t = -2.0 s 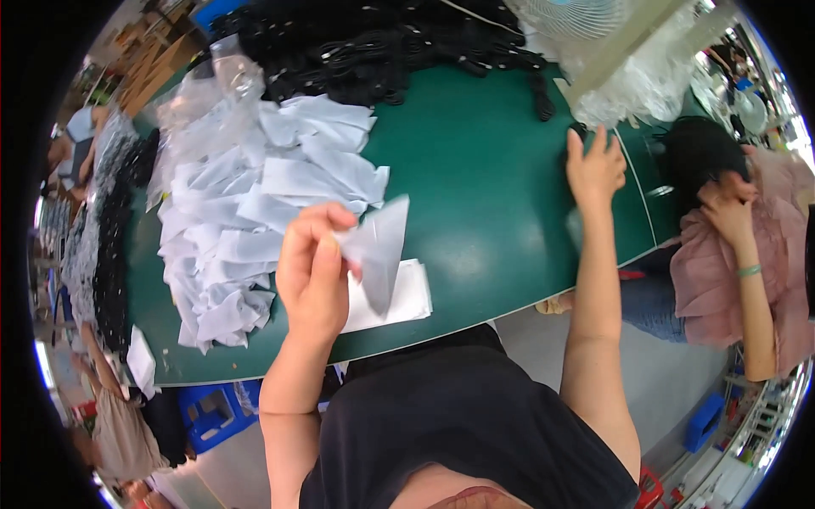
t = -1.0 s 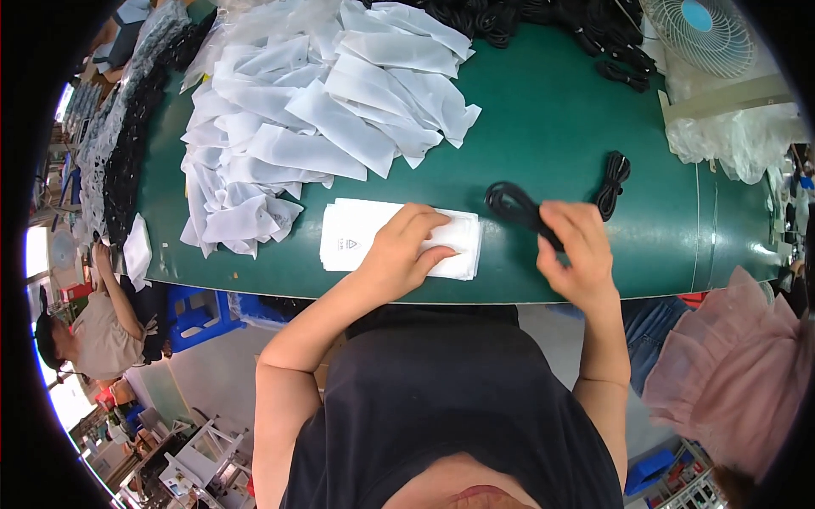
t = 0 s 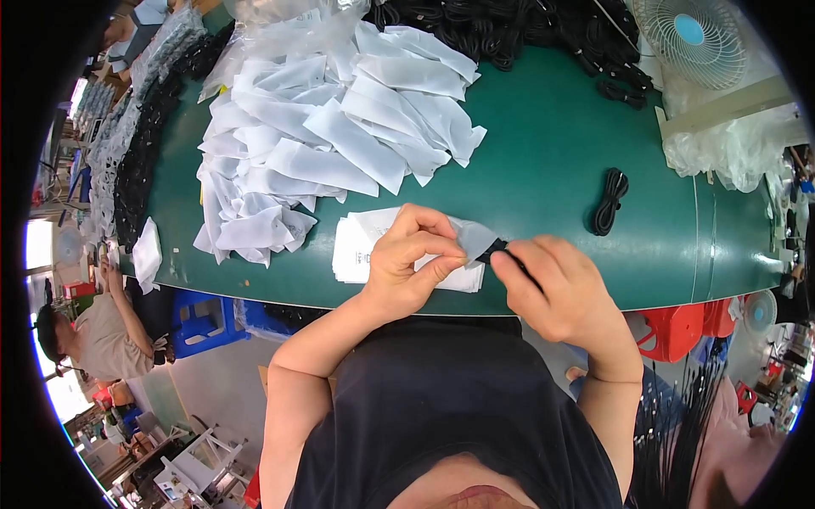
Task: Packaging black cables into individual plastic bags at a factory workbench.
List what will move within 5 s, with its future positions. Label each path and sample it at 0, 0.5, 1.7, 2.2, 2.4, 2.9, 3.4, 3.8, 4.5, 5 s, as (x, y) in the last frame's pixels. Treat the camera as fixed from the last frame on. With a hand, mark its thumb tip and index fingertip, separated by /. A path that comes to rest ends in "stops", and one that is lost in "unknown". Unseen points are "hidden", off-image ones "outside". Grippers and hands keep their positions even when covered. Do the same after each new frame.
coiled black cable: (499, 252) (501, 273) hidden hidden hidden hidden hidden hidden hidden hidden
frosted plastic bag: (427, 237) (487, 279) hidden hidden hidden hidden hidden hidden hidden hidden
coiled black cable: (609, 201) (609, 201) (545, 216) (501, 264) (498, 268) (502, 246) (484, 252) (495, 239) (458, 253) hidden
frosted plastic bag: hidden (387, 249) (411, 252) (408, 253) (411, 252) (410, 251) (354, 216) (343, 222) (383, 228) (487, 251)
left hand: (461, 264)/(461, 259) (480, 258)/(473, 253) (455, 260)/(460, 254) (453, 261)/(449, 257) (456, 265)/(452, 261) (450, 252)/(447, 240) (462, 258)/(467, 227) (398, 223)/(398, 218) (408, 245)/(402, 242) (473, 214)/(465, 214)
right hand: (516, 289)/(500, 266) (502, 301)/(534, 202) (555, 235)/(556, 209) (524, 284)/(517, 262) (519, 283)/(509, 261) (525, 274)/(524, 255) (501, 273)/(505, 244) (506, 259)/(516, 223) (472, 267)/(472, 239) (498, 229)/(516, 145)

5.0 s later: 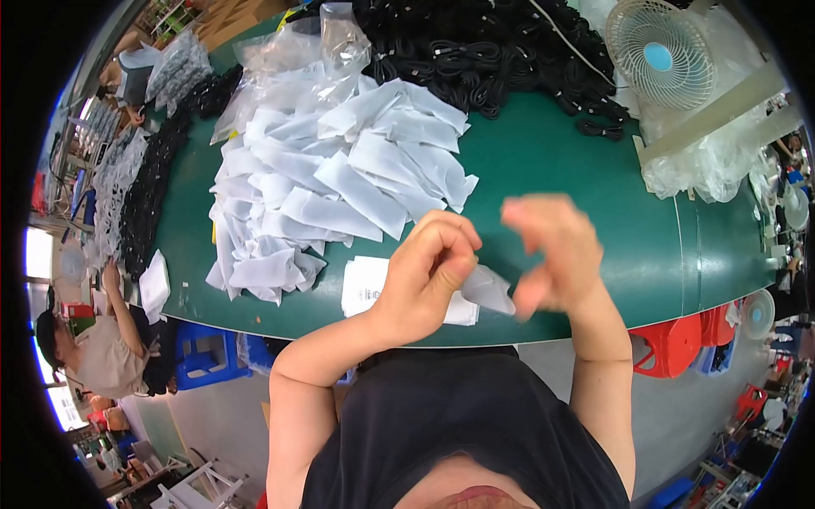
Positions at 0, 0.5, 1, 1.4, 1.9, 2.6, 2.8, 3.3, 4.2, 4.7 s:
frosted plastic bag: (481, 288) (386, 94) (443, 96) stops
coiled black cable: hidden hidden (541, 220) (514, 286) (500, 317) (520, 250) hidden hidden hidden hidden
frosted plastic bag: (376, 288) (376, 288) (415, 289) (416, 293) (419, 291) (492, 245) (489, 281) (407, 78) stops
coiled black cable: hidden hidden (560, 143) (560, 143) (560, 143) (560, 143) (560, 143) (556, 155) (504, 297) (489, 295)
left hand: (468, 257)/(461, 257) (303, 127)/(306, 123) (450, 303)/(453, 290) (444, 295)/(444, 291) (453, 297)/(454, 293) (483, 256)/(480, 253) (495, 245)/(488, 246) (371, 138)/(362, 129) (442, 295)/(443, 290) (444, 291)/(445, 285)
right hand: (490, 268)/(502, 197) (479, 115)/(490, 89) (535, 249)/(546, 237) (537, 312)/(547, 302) (523, 335)/(521, 327) (516, 298)/(516, 270) (521, 258)/(532, 198) (569, 172)/(564, 148) (518, 316)/(523, 299) (500, 314)/(502, 295)

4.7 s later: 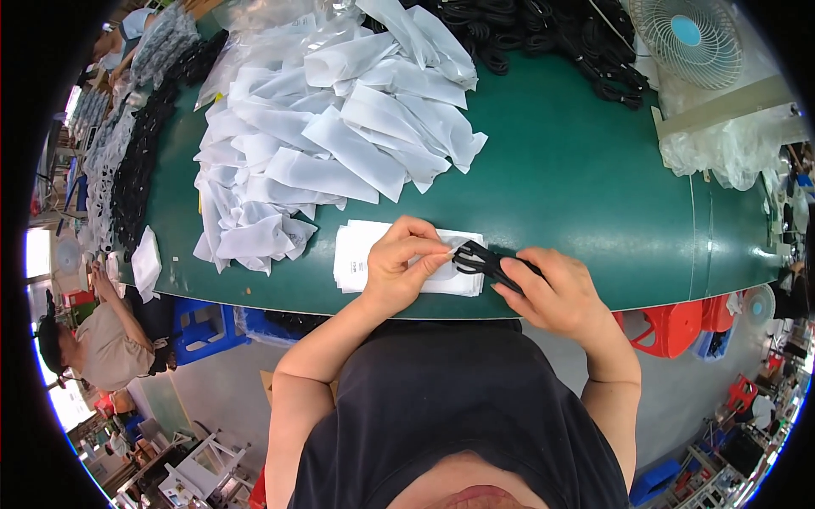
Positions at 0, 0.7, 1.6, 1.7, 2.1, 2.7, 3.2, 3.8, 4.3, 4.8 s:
coiled black cable: (494, 265) (495, 239) hidden hidden hidden hidden hidden hidden hidden hidden
frosted plastic bag: (410, 258) (457, 258) (387, 26) (387, 26) (387, 26) (387, 26) (387, 26) hidden hidden hidden
coiled black cable: hidden hidden (527, 153) (543, 182) (515, 271) (491, 288) hidden hidden hidden hidden
frosted plastic bag: hidden (364, 254) (409, 258) (409, 258) (409, 257) (419, 252) (482, 228) (378, 33) stops
coiled black cable: hidden hidden hidden hidden hidden hidden hidden (503, 83) (544, 237) (523, 254)
frosted plastic bag: hidden hidden hidden hidden hidden hidden (370, 259) (370, 259) (411, 259) (409, 259)
left hand: (445, 258)/(446, 251) (467, 247)/(463, 242) (459, 268)/(460, 250) (456, 267)/(456, 250) (449, 262)/(447, 256) (450, 262)/(448, 257) (456, 210)/(454, 203) (405, 180)/(406, 162) (449, 265)/(448, 258) (443, 261)/(444, 255)
right hand: (506, 286)/(509, 266) (491, 274)/(503, 200) (550, 179)/(553, 159) (561, 212)/(566, 190) (538, 294)/(547, 282) (525, 314)/(518, 310) (515, 193)/(527, 137) (516, 95)/(523, 91) (585, 242)/(574, 229) (566, 249)/(551, 243)

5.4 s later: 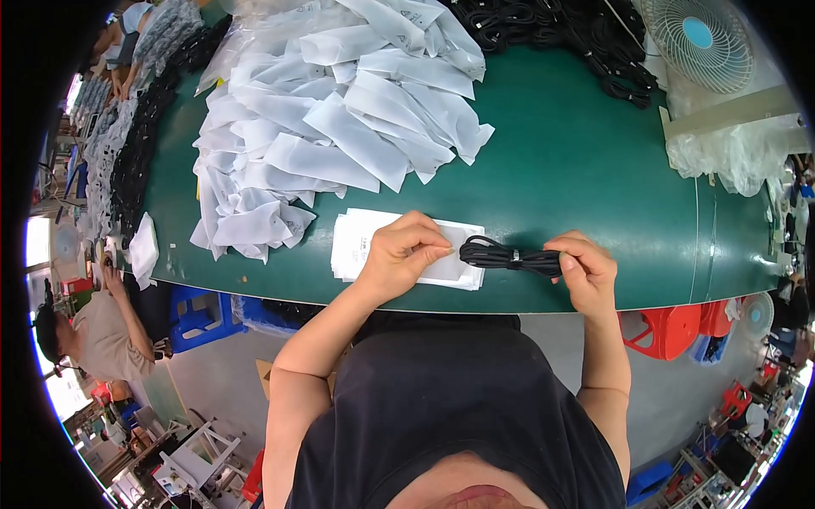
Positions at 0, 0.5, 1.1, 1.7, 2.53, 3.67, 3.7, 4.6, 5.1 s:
frosted plastic bag: (410, 249) (432, 201) (484, 120) (457, 12) hidden hidden hidden hidden outside
coiled black cable: hidden hidden hidden (547, 36) (535, 240) (491, 258) (497, 253) (483, 267) (513, 253)
frosted plastic bag: hidden (407, 237) (407, 237) (407, 237) (410, 252) (408, 253) (408, 253) (413, 252) (463, 253)
left hand: (445, 252)/(444, 248) (482, 245)/(476, 240) (488, 118)/(483, 121) outside (450, 256)/(452, 247) (442, 248)/(442, 240) (442, 248)/(443, 241) (444, 252)/(444, 244) (489, 246)/(484, 241)
right hand: (561, 256)/(548, 246) (514, 257)/(514, 237) (529, 37)/(513, 10) (551, 54)/(554, 28) (540, 259)/(550, 233) (498, 287)/(515, 267) (502, 279)/(518, 262) (480, 290)/(495, 270) (529, 277)/(533, 178)

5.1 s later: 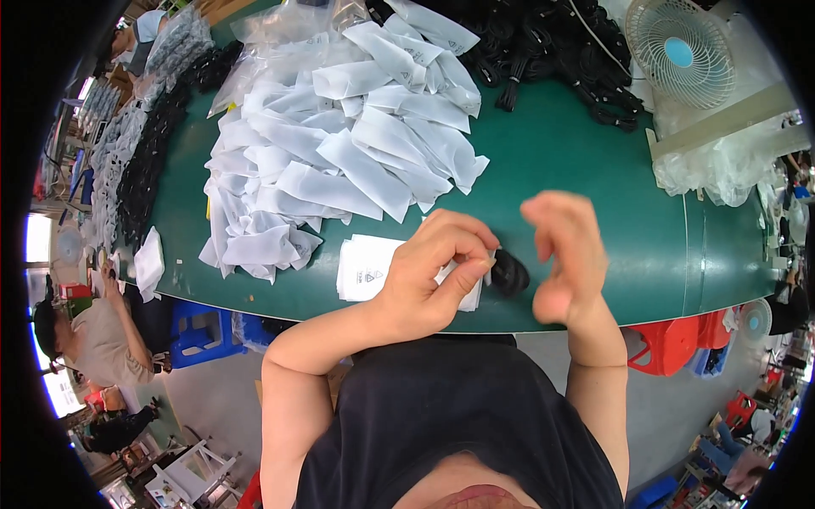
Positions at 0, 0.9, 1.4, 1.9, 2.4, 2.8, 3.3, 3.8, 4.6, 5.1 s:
frosted plastic bag: (461, 274) (436, 203) (320, 129) (320, 129) (320, 129) (320, 129) hidden hidden hidden hidden
coiled black cable: (512, 87) (527, 101) (545, 191) (510, 274) (499, 281) (495, 277) hidden hidden hidden hidden
frosted plastic bag: (372, 270) (372, 270) (372, 270) (409, 274) (409, 273) (458, 276) (324, 142) (311, 153) stops
coiled black cable: hidden hidden hidden hidden hidden hidden (493, 65) (537, 166) (510, 272) (508, 283)
frosted plastic bag: hidden hidden hidden hidden hidden (374, 268) (374, 268) (406, 270) stops
left hand: (484, 267)/(480, 262) (399, 154)/(401, 160) (441, 256)/(441, 239) (449, 274)/(451, 267) (448, 280)/(450, 272) (479, 279)/(478, 273) (278, 139)/(285, 134) (429, 265)/(429, 251) (438, 274)/(437, 265) (436, 273)/(435, 268)
right hand: (519, 292)/(523, 204) (538, 105)/(544, 97) (571, 204)/(565, 190) (530, 287)/(529, 274) (526, 290)/(521, 278) (484, 282)/(496, 251) (491, 78)/(506, 69) (551, 171)/(558, 163) (529, 293)/(539, 279) (528, 304)/(539, 296)

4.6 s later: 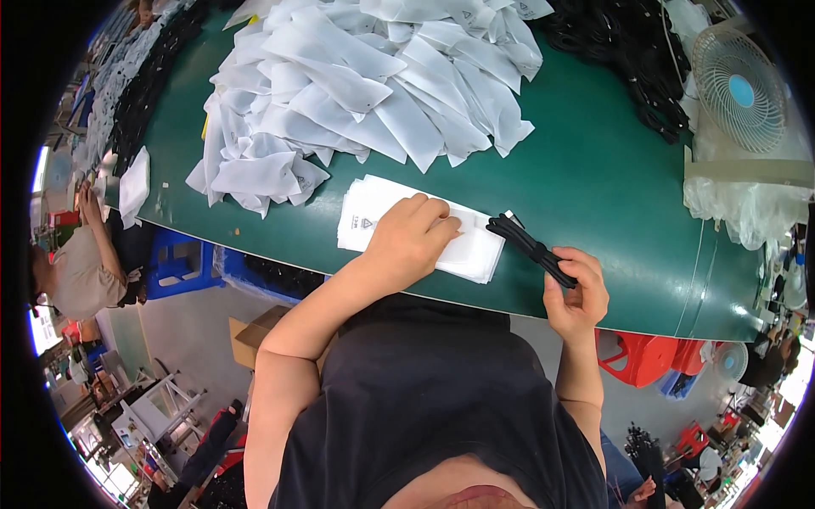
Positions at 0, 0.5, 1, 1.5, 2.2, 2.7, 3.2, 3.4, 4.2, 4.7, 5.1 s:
coiled black cable: (531, 249) (528, 261) (521, 253) (499, 251) (527, 246) (502, 259) (496, 256) (491, 255) (482, 253) hidden hidden
frosted plastic bag: (420, 230) (418, 230) (411, 237) (419, 230) (415, 235) (420, 230) (410, 231) (412, 230) (419, 228) (464, 186) (333, 14)
left hand: (452, 235)/(454, 226) (452, 234)/(452, 229) (444, 244)/(451, 236) (441, 228)/(444, 223) (446, 241)/(454, 233) (445, 241)/(447, 236) (433, 237)/(437, 234) (433, 235)/(435, 233) (435, 236)/(435, 232) (426, 134)/(427, 134) (280, 11)/(276, 9)
right hand: (545, 277)/(561, 265) (543, 288)/(559, 282) (535, 279)/(547, 274) (522, 279)/(526, 275) (539, 276)/(547, 278) (528, 285)/(527, 286) (523, 283)/(519, 282) (516, 286)/(514, 285) (500, 287)/(499, 283) (555, 247)/(584, 184) (579, 59)/(581, 48)

